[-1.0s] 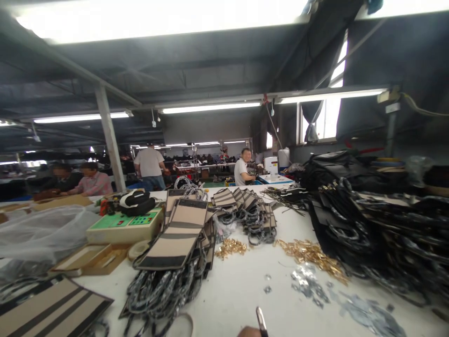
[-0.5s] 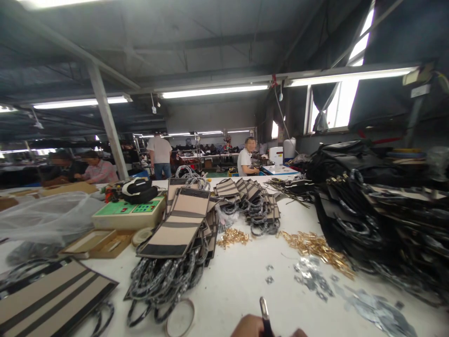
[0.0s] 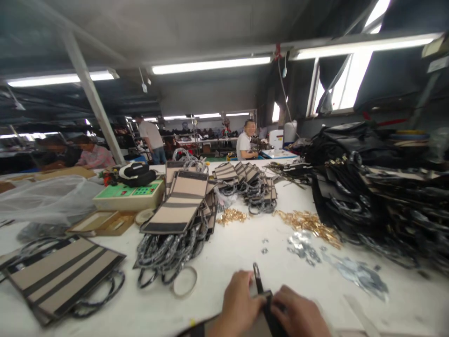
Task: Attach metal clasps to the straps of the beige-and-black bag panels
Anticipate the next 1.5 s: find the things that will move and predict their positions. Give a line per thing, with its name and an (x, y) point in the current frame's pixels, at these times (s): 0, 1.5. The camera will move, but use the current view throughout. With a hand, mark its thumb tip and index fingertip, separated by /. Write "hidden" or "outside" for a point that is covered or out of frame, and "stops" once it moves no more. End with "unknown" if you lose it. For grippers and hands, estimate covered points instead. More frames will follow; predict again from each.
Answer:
beige-and-black bag panel with strap: (246, 326) outside
left hand: (259, 298)/(257, 279) outside/(268, 302)
right hand: (278, 304)/(273, 307) (282, 315)/(273, 303)

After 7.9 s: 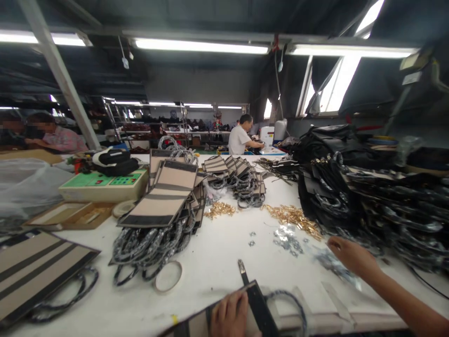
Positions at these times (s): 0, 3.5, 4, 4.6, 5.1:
beige-and-black bag panel with strap: (221, 325) hidden outside outside outside
metal hand tool with dark handle: hidden (276, 250) (282, 262) (262, 238) (284, 310)
square silver clasp washer: (251, 243) (251, 243) (251, 243) (257, 243) (272, 318)
right hand: (332, 244)/(330, 247) (262, 249)/(258, 250) (270, 246)/(273, 256) (259, 243)/(258, 244) (272, 319)/(270, 315)

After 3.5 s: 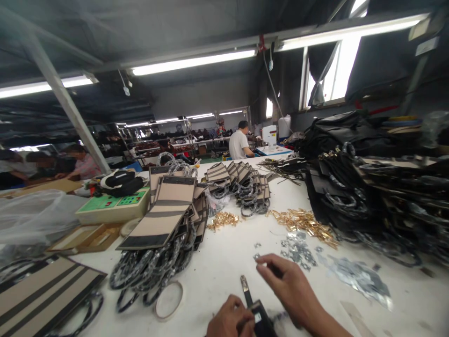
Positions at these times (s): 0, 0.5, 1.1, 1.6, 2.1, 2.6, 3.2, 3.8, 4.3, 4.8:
metal hand tool with dark handle: (276, 270) (284, 283) (266, 251) outside outside outside outside (286, 336) (277, 314) (272, 301)
square silver clasp washer: (257, 256) (257, 256) (261, 256) outside outside outside outside outside stops
right hand: (258, 269)/(256, 269) (269, 265)/(274, 275) (263, 257)/(263, 258) outside outside outside outside outside (270, 275)/(281, 300) (278, 257)/(287, 278)

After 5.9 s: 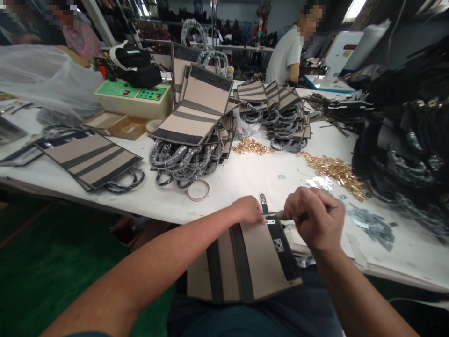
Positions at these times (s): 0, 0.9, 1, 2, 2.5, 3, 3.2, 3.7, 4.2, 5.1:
beige-and-black bag panel with strap: (240, 262) (238, 262) (237, 262) (238, 266) (243, 255) (238, 261) (239, 261) (240, 260) (241, 259) (237, 252)
metal hand tool with dark handle: (288, 214) (272, 215) (272, 214) (282, 217) (283, 212) (286, 213) (287, 212) (288, 211) (289, 212) (297, 240)
right hand: (292, 193)/(297, 216) (256, 205)/(263, 224) (256, 204)/(263, 223) (278, 197)/(285, 219) (277, 193)/(280, 215) (280, 195)/(284, 214) (280, 194)/(284, 212) (280, 193)/(285, 210) (283, 193)/(287, 212) (311, 215)/(316, 235)

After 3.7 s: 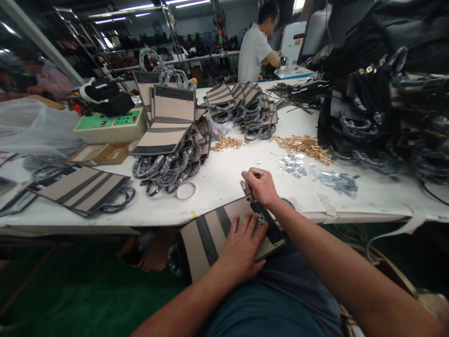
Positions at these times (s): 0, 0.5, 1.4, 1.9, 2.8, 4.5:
beige-and-black bag panel with strap: (229, 240) (230, 239) (227, 234) (225, 239) (227, 237) (284, 247)
metal hand tool with dark handle: (252, 185) (253, 186) (263, 206) (251, 206) (262, 207) hidden
left hand: (266, 262)/(268, 224) (263, 260)/(265, 223) (261, 260)/(264, 221) (260, 263)/(264, 224) (260, 263)/(264, 224) (272, 261)/(271, 248)
right hand: (243, 173)/(250, 186) (244, 172)/(252, 186) (269, 183)/(276, 198) (238, 195)/(250, 212) (256, 194)/(264, 212) unknown

